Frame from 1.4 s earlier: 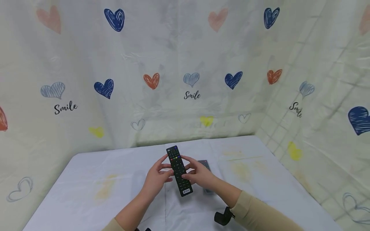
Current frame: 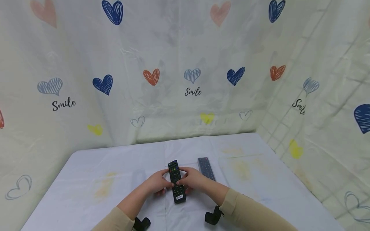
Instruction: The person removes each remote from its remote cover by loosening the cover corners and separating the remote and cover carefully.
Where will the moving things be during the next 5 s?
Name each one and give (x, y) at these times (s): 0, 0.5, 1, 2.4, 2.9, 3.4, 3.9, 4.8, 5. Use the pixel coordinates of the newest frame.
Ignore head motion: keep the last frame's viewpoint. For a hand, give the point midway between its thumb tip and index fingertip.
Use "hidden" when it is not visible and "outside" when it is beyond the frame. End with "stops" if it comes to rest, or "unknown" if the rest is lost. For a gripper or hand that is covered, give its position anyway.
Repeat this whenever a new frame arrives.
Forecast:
black remote with white label: (177, 182) (178, 183) (176, 185) (176, 192) stops
black remote with red button: (206, 171) (206, 171) (206, 171) (206, 171) (211, 178) (207, 166) (199, 166) (190, 169) (191, 169)
translucent silicone remote cover: (206, 171) (206, 171) (206, 171) (206, 171) (211, 179) (207, 166) (199, 166) (189, 170) (191, 170)
left hand: (176, 178) (177, 178) (176, 178) (207, 176) (209, 176) (204, 165) (196, 164) (192, 168) (192, 168)
right hand: (182, 176) (187, 179) (186, 179) (219, 169) (217, 172) (213, 161) (205, 159) (201, 144) (201, 145)

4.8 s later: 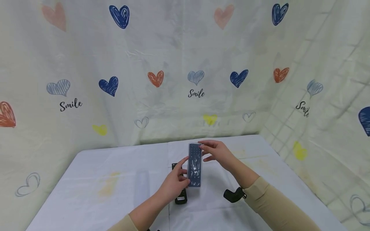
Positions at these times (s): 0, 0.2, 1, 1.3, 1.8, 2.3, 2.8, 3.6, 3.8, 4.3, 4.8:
black remote with red button: (195, 165) (195, 165) (196, 156) (195, 158) (191, 158) (184, 169) (184, 169) (187, 169) (190, 171) (193, 171) (194, 170)
translucent silicone remote cover: (195, 165) (195, 165) (196, 156) (195, 158) (191, 158) (184, 169) (184, 169) (187, 169) (190, 171) (193, 173) (194, 172)
left hand: (195, 168) (195, 168) (189, 172) (187, 171) (179, 163) (174, 158) (176, 154) (182, 152) (187, 154) (191, 154) (196, 155)
right hand: (204, 145) (204, 146) (210, 141) (209, 145) (208, 155) (203, 176) (200, 177) (199, 172) (200, 160) (199, 156) (200, 157)

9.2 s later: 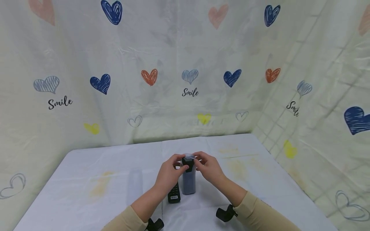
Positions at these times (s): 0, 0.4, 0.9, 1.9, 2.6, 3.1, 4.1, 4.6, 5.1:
left hand: (192, 162) (194, 163) (190, 163) (189, 163) (188, 167) (189, 170) (190, 157) (190, 157) (193, 159)
right hand: (197, 159) (200, 158) (199, 163) (200, 162) (200, 165) (200, 168) (199, 161) (198, 157) (195, 160)

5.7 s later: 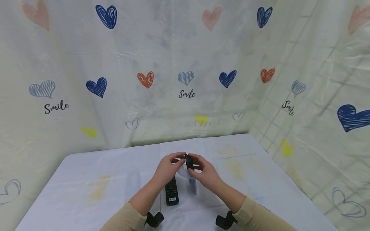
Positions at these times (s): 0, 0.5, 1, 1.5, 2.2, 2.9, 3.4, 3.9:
black remote with red button: (191, 171) (193, 169) (192, 167) (191, 165) (195, 156) (198, 154) (202, 146) (204, 148)
translucent silicone remote cover: (191, 181) (193, 176) (192, 172) (191, 171) (193, 162) (195, 159) (195, 156) (195, 159)
left hand: (190, 157) (191, 157) (193, 155) (190, 154) (190, 169) (187, 171) (184, 164) (186, 167)
right hand: (194, 162) (197, 160) (198, 156) (198, 152) (206, 140) (212, 139) (219, 133) (221, 135)

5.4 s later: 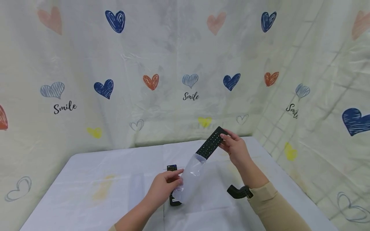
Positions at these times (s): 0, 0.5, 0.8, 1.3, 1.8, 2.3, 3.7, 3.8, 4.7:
black remote with red button: (210, 145) (210, 149) (205, 154) (202, 158) (201, 160) (198, 159) (190, 161) (191, 165) (192, 179)
translucent silicone remote cover: (190, 178) (163, 177) (132, 179) (114, 192) stops
left hand: (188, 176) (165, 172) (134, 172) (115, 189) (115, 192) (154, 175) (178, 164) stops
right hand: (226, 132) (224, 135) (217, 139) (213, 143) (212, 145) (210, 143) (210, 152) (210, 153) (195, 173)

